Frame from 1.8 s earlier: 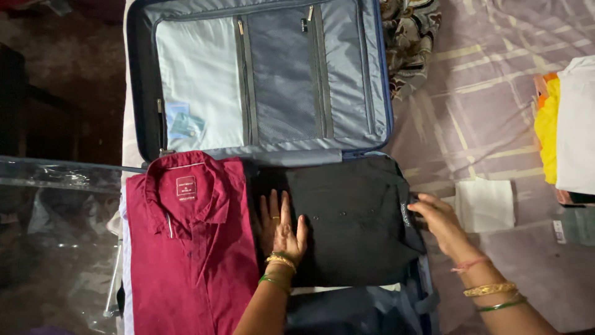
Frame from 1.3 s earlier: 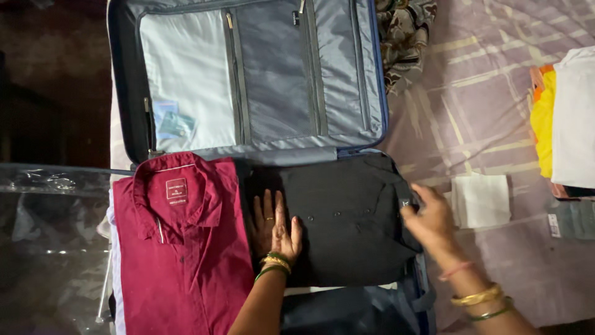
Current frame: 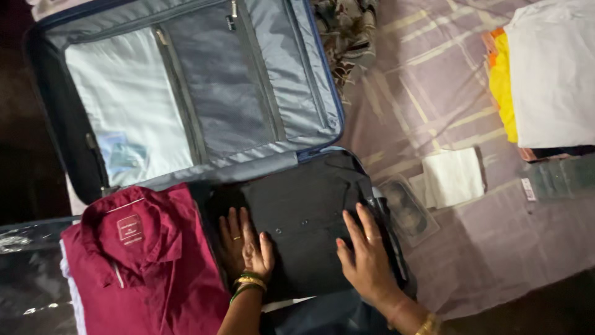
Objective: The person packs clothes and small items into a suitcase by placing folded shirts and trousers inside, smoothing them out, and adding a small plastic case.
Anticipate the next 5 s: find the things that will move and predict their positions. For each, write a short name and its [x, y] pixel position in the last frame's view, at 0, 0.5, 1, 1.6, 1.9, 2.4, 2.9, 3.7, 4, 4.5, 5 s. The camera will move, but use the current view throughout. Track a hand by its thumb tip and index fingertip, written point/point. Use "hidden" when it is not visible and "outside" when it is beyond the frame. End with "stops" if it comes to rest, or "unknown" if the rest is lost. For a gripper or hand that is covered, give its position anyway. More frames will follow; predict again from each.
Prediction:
left hand: [265, 234]/[242, 209] [247, 233]/[216, 223] [242, 231]/[209, 220] [232, 230]/[216, 227] [233, 222]/[209, 218] [227, 226]/[211, 209] [262, 218]/[238, 192] [267, 226]/[242, 205] [269, 234]/[244, 211] [279, 240]/[255, 216] [284, 240]/[262, 216]
right hand: [339, 242]/[347, 213] [343, 241]/[350, 213] [348, 242]/[355, 213] [345, 242]/[355, 212] [344, 241]/[353, 211] [344, 243]/[351, 212] [324, 210]/[326, 181] [320, 217]/[323, 188] [321, 226]/[325, 196] [319, 230]/[323, 200] [318, 234]/[322, 204]

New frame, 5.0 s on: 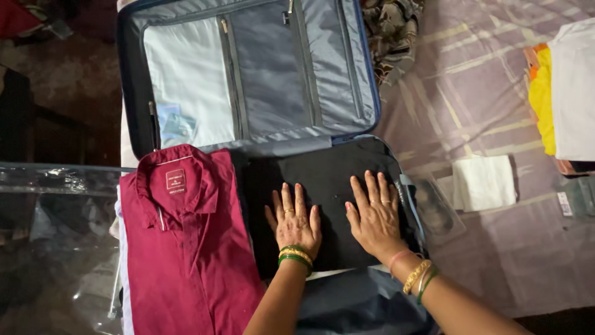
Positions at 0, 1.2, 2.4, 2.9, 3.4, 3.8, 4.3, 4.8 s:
clear plastic case with dark bangles: [435, 209] [455, 215] [467, 225] [405, 257] [359, 285] [355, 289] [350, 286] [356, 279]
left hand: [314, 209]/[296, 185] [468, 205]/[471, 179] [456, 207]/[439, 192] [386, 257]/[372, 248] [330, 292]/[329, 287] [327, 297]/[325, 284] [325, 295]/[324, 285] [328, 290]/[323, 283]
right hand: [347, 205]/[354, 178] [474, 217]/[469, 202] [512, 236]/[508, 227] [453, 258]/[446, 236] [400, 281]/[393, 262] [396, 287]/[388, 271] [405, 294]/[390, 265] [427, 298]/[415, 288]

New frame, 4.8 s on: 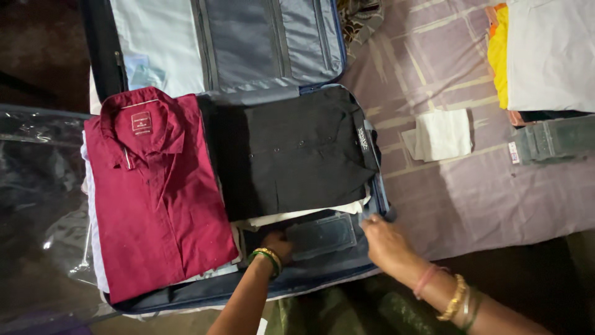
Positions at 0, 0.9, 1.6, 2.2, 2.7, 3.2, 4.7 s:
clear plastic case with green bangles: [569, 138] [569, 138] [569, 138] [569, 140] [547, 146] [426, 184] [325, 242]
left hand: [293, 244]/[289, 240] [301, 235]/[290, 232] [514, 171]/[509, 175] [550, 144]/[530, 137] [535, 150]/[509, 141] [408, 195]/[394, 184] [308, 239]/[294, 238]
right hand: [375, 236]/[365, 229] [396, 208]/[390, 203] [517, 174]/[515, 163] [587, 138]/outside [574, 154]/[580, 144] [463, 187]/[466, 173] [355, 243]/[362, 219]

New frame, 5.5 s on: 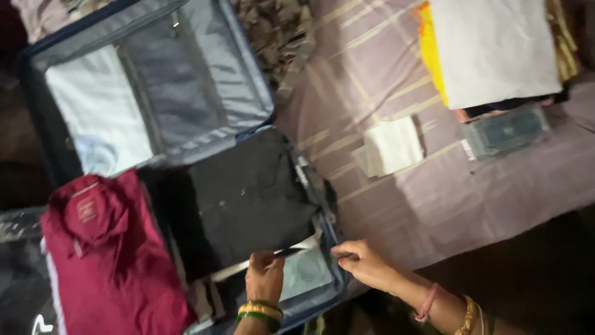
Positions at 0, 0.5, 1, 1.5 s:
clear plastic case with bangles: [509, 131] [509, 131] [500, 132] [484, 144]
left hand: [279, 257]/[272, 253] [445, 183]/[445, 183] [481, 146]/[460, 143] [470, 158]/[442, 152]
right hand: [339, 260]/[330, 249] [463, 187]/[455, 180] [525, 132]/[540, 121] [505, 157]/[517, 145]

